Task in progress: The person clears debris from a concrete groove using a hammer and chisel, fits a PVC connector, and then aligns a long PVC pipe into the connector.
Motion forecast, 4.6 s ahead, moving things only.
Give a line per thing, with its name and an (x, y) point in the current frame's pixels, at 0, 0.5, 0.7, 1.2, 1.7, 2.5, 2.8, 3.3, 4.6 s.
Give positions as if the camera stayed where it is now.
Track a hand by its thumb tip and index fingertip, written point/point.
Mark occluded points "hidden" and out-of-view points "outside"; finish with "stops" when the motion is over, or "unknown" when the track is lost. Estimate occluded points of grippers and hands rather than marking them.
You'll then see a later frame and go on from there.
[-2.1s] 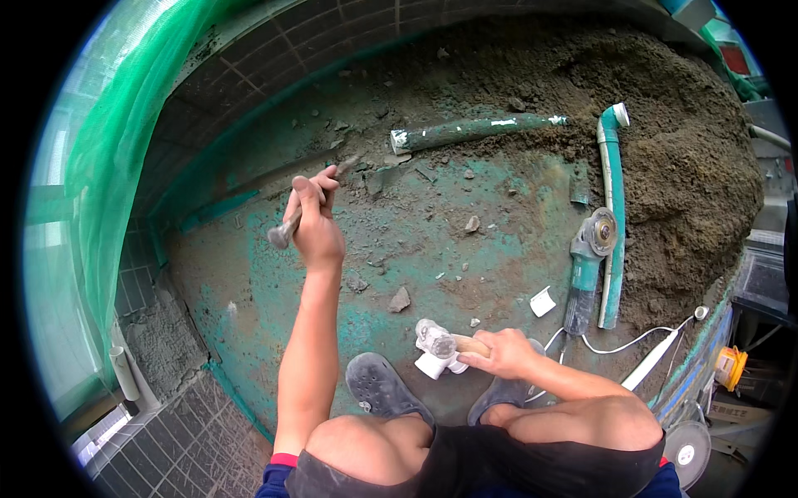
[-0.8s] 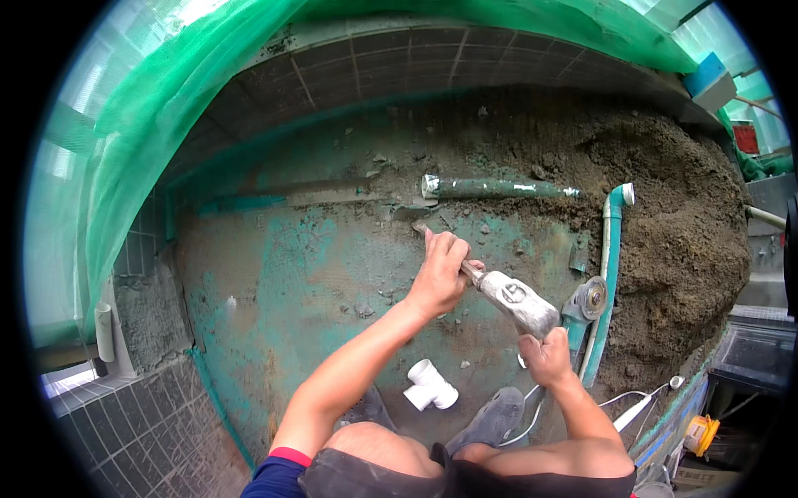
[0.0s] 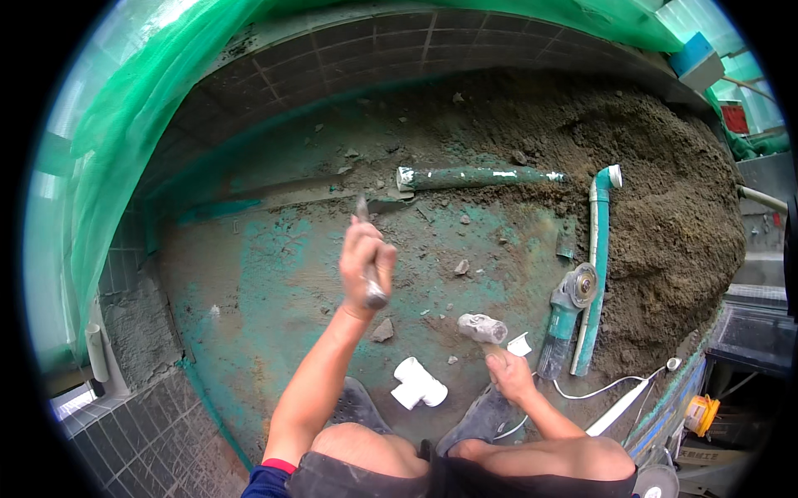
steel chisel: (368, 249) (431, 308) (356, 243) (309, 243) (317, 195) (337, 200) (298, 183) (343, 174) (337, 192)
hammer with wooden handle: (494, 354) (477, 362) (477, 363) (477, 362) (453, 254) (333, 187) (341, 145) (339, 148) (352, 162)
left hand: (392, 243)/(383, 251) (441, 297)/(443, 307) (368, 232)/(372, 241) (294, 235)/(303, 243) (331, 169)/(332, 195) (343, 176)/(350, 187) (299, 159)/(311, 185) (354, 146)/(358, 164) (350, 156)/(350, 181)
right hand: (485, 357)/(490, 366) (471, 369)/(480, 383) (471, 371)/(480, 382) (472, 370)/(483, 383) (453, 293)/(475, 279) (296, 200)/(358, 185) (313, 174)/(390, 188) (309, 168)/(364, 162) (320, 179)/(382, 185)

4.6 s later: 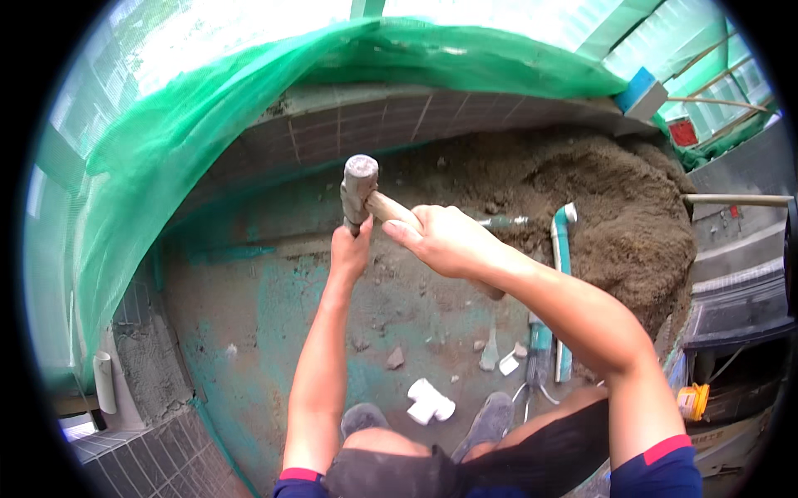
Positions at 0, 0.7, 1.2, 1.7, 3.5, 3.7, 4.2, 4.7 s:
steel chisel: (354, 242) (341, 239) (340, 238) (341, 238) (343, 225) (345, 224) (345, 228) (352, 233)
hammer with wooden handle: (397, 217) (333, 44) (303, 73) (301, 143) (344, 125) (343, 135) (342, 160) (377, 220)
left hand: (366, 213)/(364, 233) (354, 218)/(353, 240) (353, 217)/(356, 237) (347, 218)/(352, 237) (352, 208)/(349, 225) (355, 209)/(352, 225) (351, 211)/(352, 221) (360, 214)/(364, 219)
right hand: (380, 227)/(413, 233) (354, 178)/(364, 148) (310, 178)/(333, 154) (286, 210)/(330, 185) (352, 167)/(380, 200) (359, 178)/(349, 151) (352, 226)/(373, 223) (370, 232)/(394, 234)

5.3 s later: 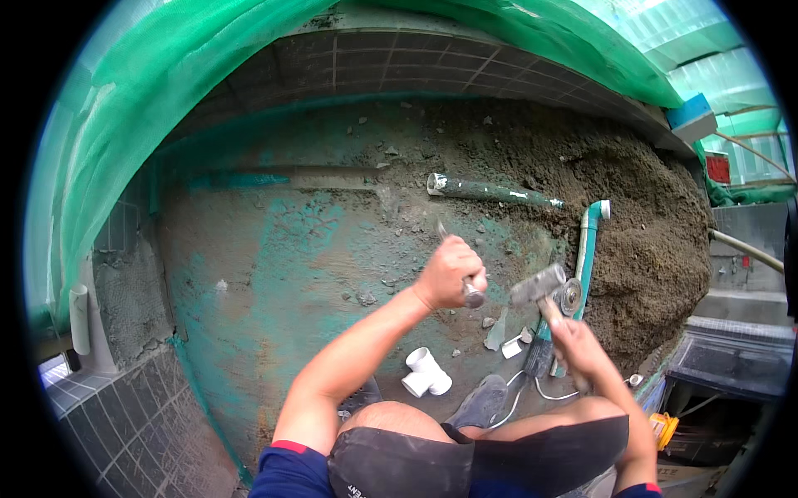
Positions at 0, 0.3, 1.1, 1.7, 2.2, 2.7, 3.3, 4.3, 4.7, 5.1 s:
steel chisel: (458, 261) (453, 237) (444, 228) (437, 241) (440, 259) (423, 245) (422, 257) (385, 248) (364, 221) (354, 226)
hammer with wooden handle: (551, 312) (536, 340) (604, 314) (592, 325) (534, 313) (542, 338) (497, 340) (480, 344) (372, 338) (385, 273)
left hand: (478, 265)/(464, 270) (479, 247)/(467, 249) (469, 218)/(451, 230) (466, 237)/(449, 245) (467, 256)/(452, 265) (451, 246)/(438, 252) (451, 280)/(439, 279) (404, 251)/(384, 256) (376, 216)/(361, 229) (376, 221)/(363, 231)
right hand: (551, 319)/(555, 341) (540, 344)/(536, 367) (578, 331)/(561, 324) (538, 329)/(535, 322) (527, 324)/(519, 333) (503, 334)/(511, 324) (485, 355)/(487, 335) (466, 360)/(474, 342) (411, 339)/(433, 304) (398, 317)/(420, 288)

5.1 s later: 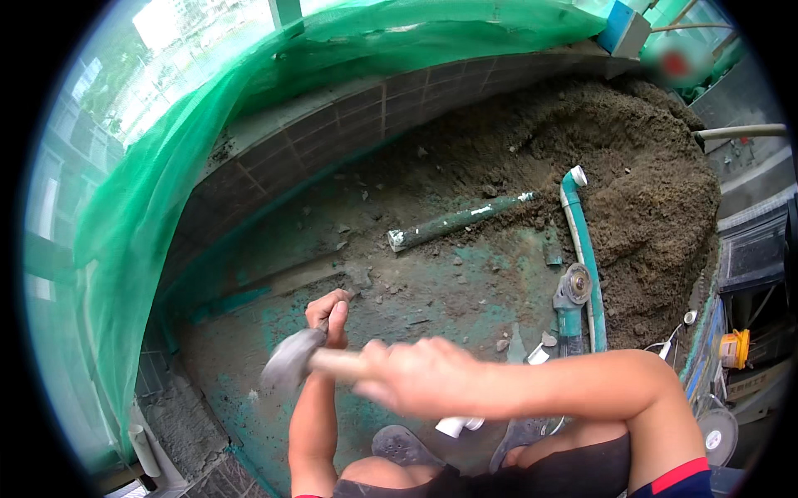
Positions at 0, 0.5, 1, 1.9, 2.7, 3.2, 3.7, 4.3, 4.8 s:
steel chisel: (330, 315) (315, 302) (319, 278) (407, 309) (399, 307) (401, 310) (401, 308) (397, 306) (398, 301)
hammer with wooden handle: (342, 365) (446, 366) (493, 365) (538, 358) (500, 374) (495, 376) (480, 377) (491, 359) (493, 355)
left hand: (345, 305)/(342, 315) (310, 289)/(317, 309) (300, 250)/(308, 270) (437, 295)/(421, 310) (423, 290)/(408, 307) (425, 295)/(409, 311) (426, 295)/(409, 309) (422, 294)/(404, 304) (421, 287)/(405, 304)
right hand: (365, 398)/(378, 366) (457, 384)/(477, 369) (496, 380)/(514, 375) (517, 379)/(518, 354) (481, 355)/(489, 344) (486, 361)/(488, 348) (483, 359)/(483, 346) (487, 351)/(489, 337) (495, 366)/(500, 350)

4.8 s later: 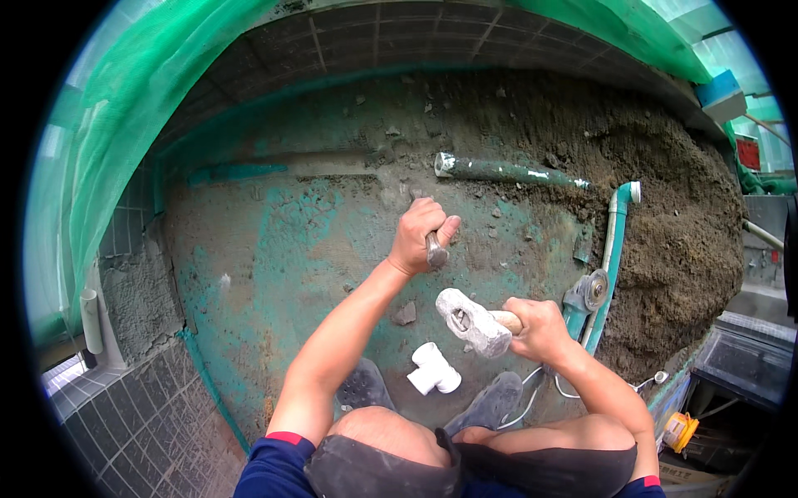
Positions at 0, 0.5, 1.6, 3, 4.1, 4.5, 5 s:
steel chisel: (428, 228) (428, 226) (431, 228) (459, 204) (448, 222) (441, 206) (405, 183)
hammer with wooden handle: (501, 324) (510, 343) (517, 321) (542, 259) (548, 329) (535, 327) (509, 356)
left hand: (458, 223)/(434, 233) (458, 216)/(437, 228) (469, 227)/(445, 235) (492, 196)/(474, 211) (479, 217)/(458, 226) (471, 209)/(451, 219) (439, 172)/(424, 188)
right hand: (499, 336)/(511, 322) (503, 314)/(510, 299) (510, 328)/(518, 317) (542, 284)/(547, 274) (511, 320)/(527, 307) (511, 337)/(521, 322) (496, 366)/(508, 362)

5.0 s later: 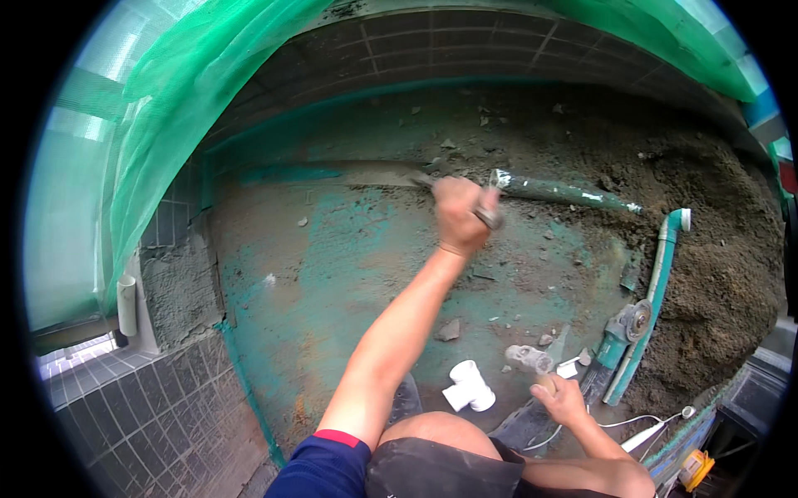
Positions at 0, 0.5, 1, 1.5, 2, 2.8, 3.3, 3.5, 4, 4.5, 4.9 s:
steel chisel: (459, 199) (447, 178) (445, 191) (460, 210) (444, 230) (418, 213) (421, 269) (429, 215) (494, 307) (516, 325) (516, 325)
hammer with wooden handle: (545, 380) (545, 374) (545, 375) (537, 373) (536, 373) (532, 372) (532, 373) (547, 346) (562, 320) stops
white PVC tee connector: (469, 387) (469, 387) (469, 387) (469, 387) (469, 387) (469, 387) (469, 387) (469, 387) (469, 387) (463, 390) (460, 301)
left hand: (494, 190)/(478, 206) (451, 164)/(447, 189) (451, 172)/(446, 199) (465, 187)/(462, 213) (449, 207)/(446, 234) (407, 186)/(403, 215) (402, 249)/(401, 274) (425, 196)/(426, 216) (481, 275)/(480, 295) (466, 381)/(461, 354) (435, 288)/(427, 264)
right hand: (531, 390)/(543, 386) (535, 383)/(546, 386) (535, 381)/(543, 391) (529, 377)/(534, 396) (527, 375)/(529, 394) (522, 375)/(525, 394) (522, 377)/(527, 393) (534, 366)/(550, 356) (485, 404)/(501, 376) (488, 402)/(485, 383) (529, 365)/(526, 357)

